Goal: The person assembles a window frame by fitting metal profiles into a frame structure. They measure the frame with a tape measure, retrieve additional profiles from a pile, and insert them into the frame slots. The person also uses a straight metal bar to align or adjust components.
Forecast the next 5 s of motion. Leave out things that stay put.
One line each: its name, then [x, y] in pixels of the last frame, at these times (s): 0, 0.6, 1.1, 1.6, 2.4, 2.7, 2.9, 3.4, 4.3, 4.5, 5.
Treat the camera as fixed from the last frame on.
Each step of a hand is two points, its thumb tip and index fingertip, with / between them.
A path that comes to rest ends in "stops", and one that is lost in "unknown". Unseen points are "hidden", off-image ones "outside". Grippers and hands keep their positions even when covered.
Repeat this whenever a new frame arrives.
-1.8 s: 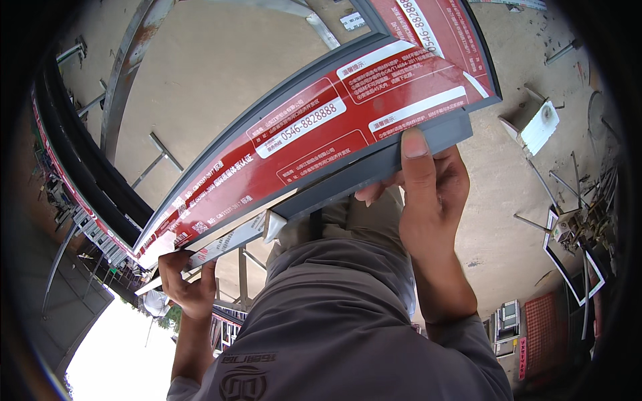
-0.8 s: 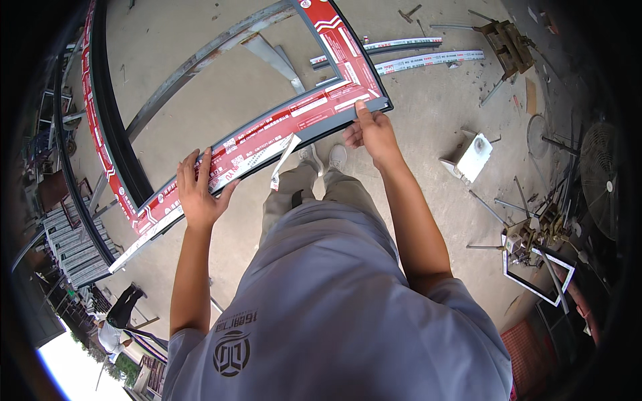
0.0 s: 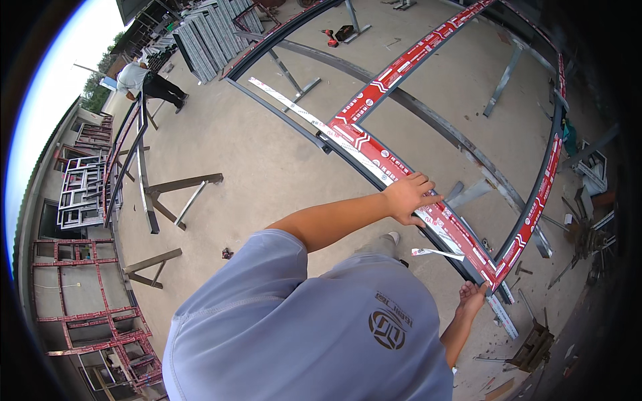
long grey metal profile with white protective film: [371, 168] [384, 170] [365, 198] [386, 251] [353, 362] [348, 382] [352, 394] outside outside outside outside
left hand: [420, 225]/[442, 199] [416, 214]/[436, 198] [355, 195]/[357, 184] [359, 229]/[361, 219] [344, 318]/[353, 315] [351, 346]/[360, 344] [358, 375]/[368, 371] outside outside outside outside
right hand: [489, 281]/[475, 283] [496, 284]/[481, 279] [485, 336]/[479, 325] [427, 336]/[419, 330] outside outside outside outside outside outside outside

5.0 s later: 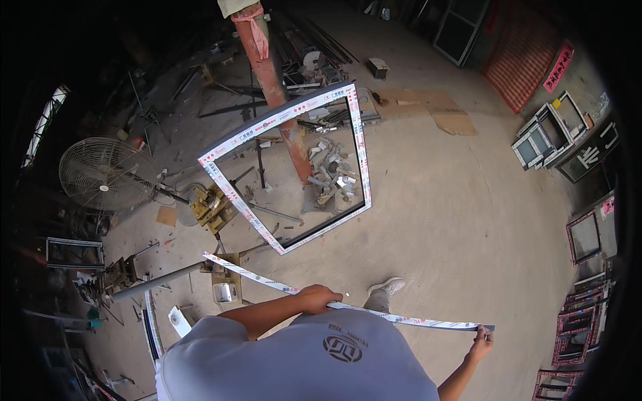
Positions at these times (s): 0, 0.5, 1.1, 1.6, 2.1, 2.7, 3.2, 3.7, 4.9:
long grey metal profile with white protective film: [341, 306] [408, 223] [439, 142] [446, 96] [433, 70] [420, 51] [404, 36] [379, 35] [359, 35]
left hand: [332, 312]/[335, 303] [414, 220]/[409, 216] [436, 139]/[434, 140] [447, 95]/[443, 92] [434, 66]/[429, 66] [420, 53]/[416, 55] [405, 42]/[401, 44] [381, 32]/[378, 35] [363, 31]/[361, 34]
right hand: [482, 326]/[480, 330] [506, 211]/[513, 217] [504, 129]/[502, 133] [478, 82]/[480, 82] [473, 59]/[474, 60] [441, 35]/[438, 34] [408, 22]/[408, 24] [384, 19]/[385, 20] [345, 32]/[347, 35]

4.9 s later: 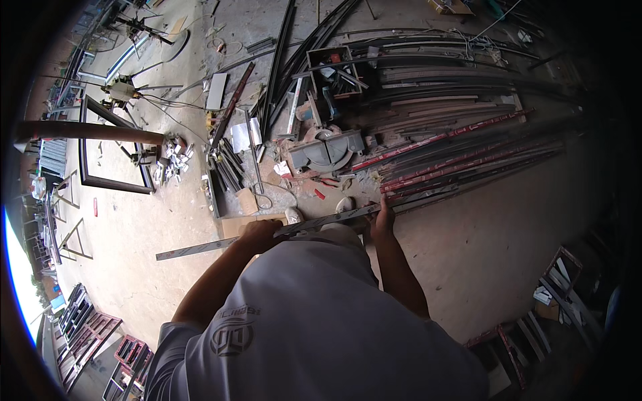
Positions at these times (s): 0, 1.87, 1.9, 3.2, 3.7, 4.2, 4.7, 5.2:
long grey metal profile with white protective film: [306, 226] [361, 196] [361, 196] [347, 216] [343, 198] [322, 193] [322, 193] hidden
left hand: [283, 238]/[278, 229] [333, 215]/[324, 200] [332, 215]/[323, 200] [307, 227]/[312, 218] [299, 219]/[299, 220] [266, 199]/[274, 203] [280, 178]/[310, 176] [235, 270]/[228, 263]
right hand: [387, 195]/[379, 198] [392, 171]/[389, 171] [392, 171]/[389, 172] [370, 195]/[367, 200] [358, 204]/[357, 207] [386, 202]/[385, 203] [316, 204]/[313, 194] [345, 184]/[354, 184]

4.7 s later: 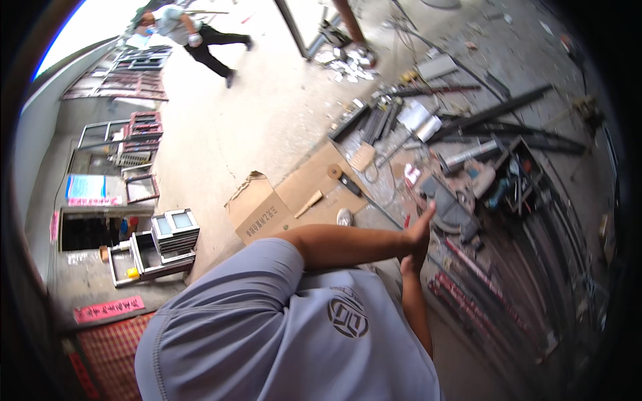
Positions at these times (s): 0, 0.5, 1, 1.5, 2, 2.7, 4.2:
black tape measure with green blade: hidden hidden [148, 152] [148, 152] [148, 152] [177, 285] [178, 220]
left hand: [433, 205]/[442, 225] [302, 190]/[303, 180] [233, 225]/[236, 226] [190, 239]/[193, 244] [188, 243]/[189, 254] [145, 290]/[147, 287] [132, 209]/[140, 208]
right hand: [417, 242]/[421, 231] [440, 251]/[441, 257] [370, 165]/[376, 162] [322, 139]/[329, 139] [243, 123]/[248, 122] [245, 176]/[248, 172] [204, 177]/[190, 168]

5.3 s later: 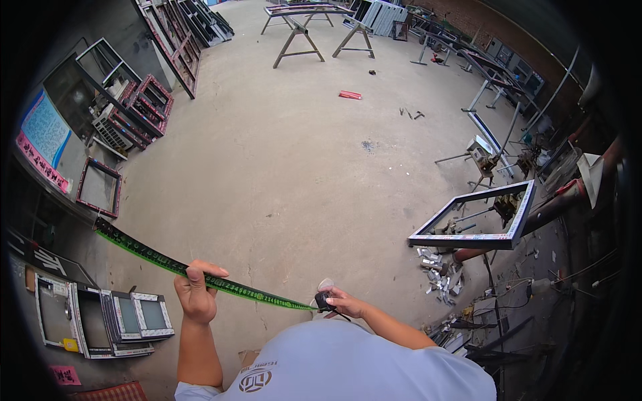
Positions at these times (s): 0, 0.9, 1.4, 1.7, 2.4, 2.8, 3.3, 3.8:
black tape measure with green blade: [229, 287] [346, 100] [373, 80] [388, 81] [439, 76] [444, 73] [466, 72] [473, 71]
left hand: [186, 269]/[218, 277] [362, 47]/[365, 64] [380, 37]/[383, 48] [387, 46]/[389, 54] [444, 60]/[442, 63] [447, 59]/[446, 62] [467, 63]/[465, 65] [472, 62]/[471, 65]
right hand: [328, 304]/[320, 292] [377, 164]/[376, 164] [416, 113]/[418, 123] [427, 104]/[431, 112] [460, 99]/[462, 105] [468, 89]/[471, 95] [480, 89]/[482, 93] [489, 88]/[491, 91]

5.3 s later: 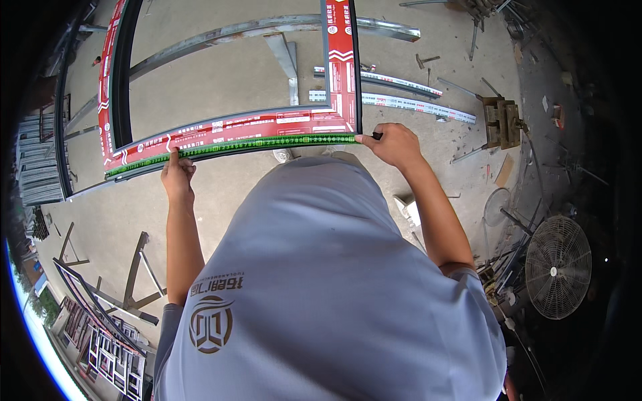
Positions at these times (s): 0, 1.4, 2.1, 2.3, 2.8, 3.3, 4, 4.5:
left hand: [174, 147]/[182, 159] [165, 150]/[173, 155] [161, 151]/[170, 157] stops
right hand: [359, 141]/[381, 144] [366, 136]/[385, 138] [367, 139]/[384, 139] [367, 139]/[384, 138] [366, 136]/[384, 139] [365, 136]/[384, 139] [363, 136]/[382, 137] [371, 157]/[387, 157]

